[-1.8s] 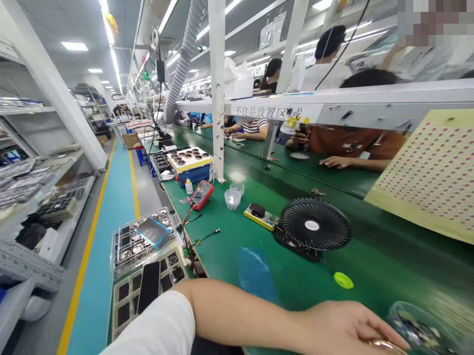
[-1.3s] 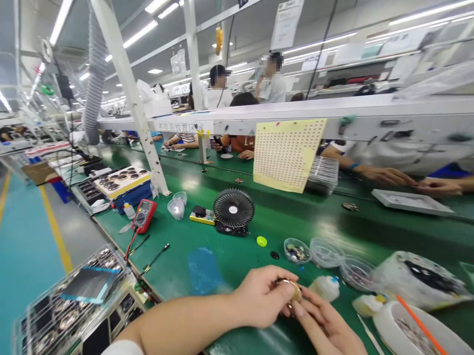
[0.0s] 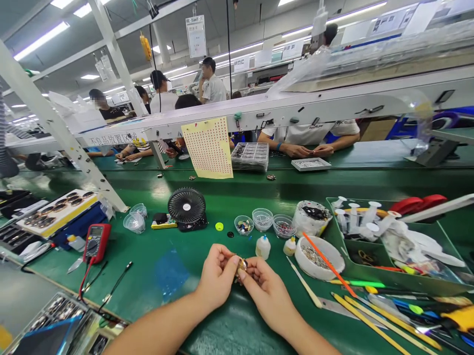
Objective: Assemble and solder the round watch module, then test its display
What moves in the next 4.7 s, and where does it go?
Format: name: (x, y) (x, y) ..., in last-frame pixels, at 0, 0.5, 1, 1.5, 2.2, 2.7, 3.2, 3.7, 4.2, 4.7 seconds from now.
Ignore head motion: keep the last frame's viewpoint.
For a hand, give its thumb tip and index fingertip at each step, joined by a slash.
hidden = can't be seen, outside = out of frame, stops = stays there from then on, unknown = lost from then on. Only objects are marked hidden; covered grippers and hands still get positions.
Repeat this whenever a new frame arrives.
round gold watch module: (241, 268) (241, 266) (147, 261) (124, 264) (129, 262) (129, 263) (129, 261) (128, 261) (126, 260) (124, 256)
left hand: (239, 253)/(230, 256) (250, 284)/(242, 249) (151, 268)/(148, 248) (127, 266)/(120, 250) (130, 264)/(123, 247) (130, 266)/(122, 250) (128, 265)/(122, 250) (133, 260)/(122, 252) (127, 264)/(120, 248) (126, 260)/(117, 244)
right hand: (236, 266)/(237, 271) (244, 262)/(237, 263) (224, 281)/(221, 281) (217, 288)/(219, 289) (217, 290)/(219, 290) (216, 295)/(218, 293) (212, 301)/(217, 294) (219, 287)/(222, 278) (224, 282)/(225, 271) (224, 285)/(225, 275)

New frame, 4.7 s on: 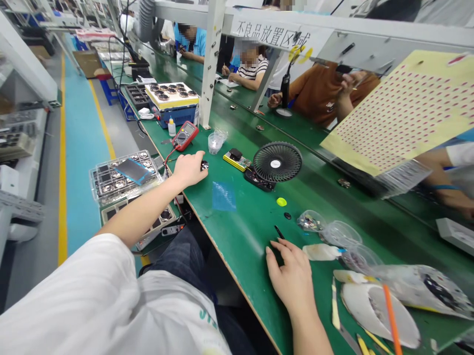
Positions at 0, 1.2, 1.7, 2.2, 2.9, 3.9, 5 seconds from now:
round gold watch module: (204, 166) (201, 185) (194, 162) (200, 171) (202, 171) (201, 172) (265, 243)
left hand: (205, 170)/(203, 154) (194, 178)/(208, 166) (199, 167)/(197, 159) (202, 174)/(202, 162) (202, 173)/(201, 160) (202, 174)/(201, 162) (266, 244)/(258, 240)

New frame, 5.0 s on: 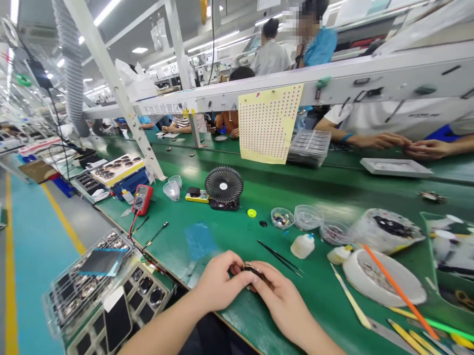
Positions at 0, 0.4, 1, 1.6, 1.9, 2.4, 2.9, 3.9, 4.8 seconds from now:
round gold watch module: (244, 268) (248, 269) (249, 278) (246, 281) (276, 272) (264, 270) (253, 271) (257, 277) (261, 270)
left hand: (246, 270)/(240, 269) (244, 270)/(244, 271) (242, 272)/(242, 283) (237, 272)/(236, 281) (226, 262)/(226, 269) (224, 246)/(228, 239) (247, 278)/(248, 272) (249, 289)/(257, 286) (216, 259)/(211, 250)
right hand: (249, 272)/(241, 268) (252, 274)/(243, 263) (254, 286)/(241, 267) (254, 291)/(239, 276) (280, 267)/(264, 257) (272, 261)/(257, 255) (266, 272)/(249, 267) (265, 269)/(246, 266) (260, 268)/(255, 261)

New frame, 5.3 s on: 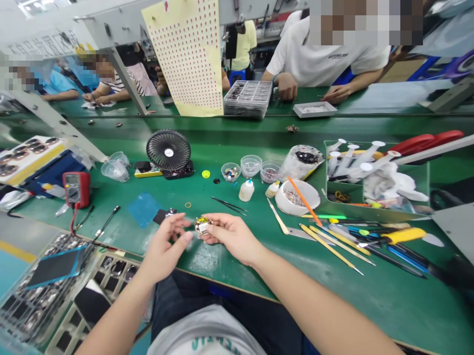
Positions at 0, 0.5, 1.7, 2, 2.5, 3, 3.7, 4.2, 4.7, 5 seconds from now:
round gold watch module: (202, 226) (202, 233) (193, 229) stops
black tweezers: (230, 206) (220, 207) (209, 226) stops
left hand: (188, 231)/(183, 214) (207, 235)/(201, 225) (199, 228)/(192, 224) (199, 229)/(192, 224) (199, 231)/(194, 223) (200, 232)/(196, 224) (201, 235)/(197, 224) stops
right hand: (201, 227)/(198, 218) (226, 210)/(228, 205) (203, 226)/(208, 224) (203, 226)/(208, 224) (204, 230)/(207, 230) (205, 228)/(207, 226) stops

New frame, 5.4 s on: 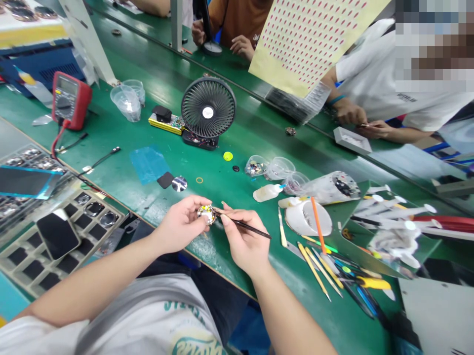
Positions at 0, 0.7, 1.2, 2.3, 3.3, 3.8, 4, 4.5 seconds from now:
round gold watch module: (207, 214) (207, 214) (207, 214) (208, 216) (210, 237) stops
black tweezers: (243, 225) (248, 224) (252, 226) (244, 206) (234, 206) (239, 208) stops
small squeeze bottle with blue tip: (266, 193) (266, 193) (266, 193) (266, 193) (266, 193) (266, 193) (269, 198) (243, 284)
left hand: (213, 220)/(210, 206) (215, 219)/(210, 205) (213, 219)/(211, 211) (213, 231)/(210, 206) (213, 237)/(218, 229) (210, 244)/(216, 228) (212, 244)/(215, 226) (213, 243)/(213, 229)
right hand: (224, 217)/(227, 218) (226, 219)/(231, 219) (229, 218)/(235, 219) (237, 202)/(237, 199) (230, 206)/(229, 206) (260, 195)/(275, 193) (259, 197)/(269, 200) (232, 284)/(243, 272)

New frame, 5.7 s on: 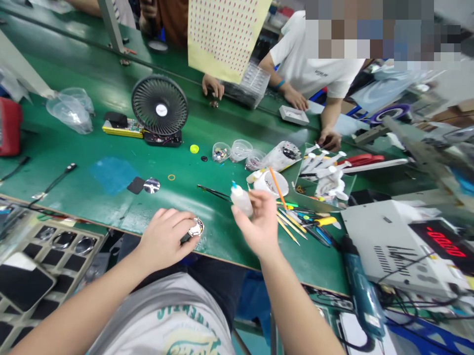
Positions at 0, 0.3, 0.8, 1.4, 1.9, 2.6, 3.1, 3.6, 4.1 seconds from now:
black tweezers: (215, 192) (215, 192) (212, 191) (230, 236) (227, 243) (225, 245) (225, 244) (227, 241) (228, 237)
small squeeze bottle with blue tip: (241, 200) (226, 173) (233, 168) stops
right hand: (232, 208)/(244, 194) (220, 176)/(227, 167) (215, 195)/(216, 192) (214, 233)/(210, 227) (210, 237)/(206, 236) (209, 238)/(204, 238) (209, 238)/(203, 238) (209, 235)/(206, 236) (210, 232)/(206, 232)

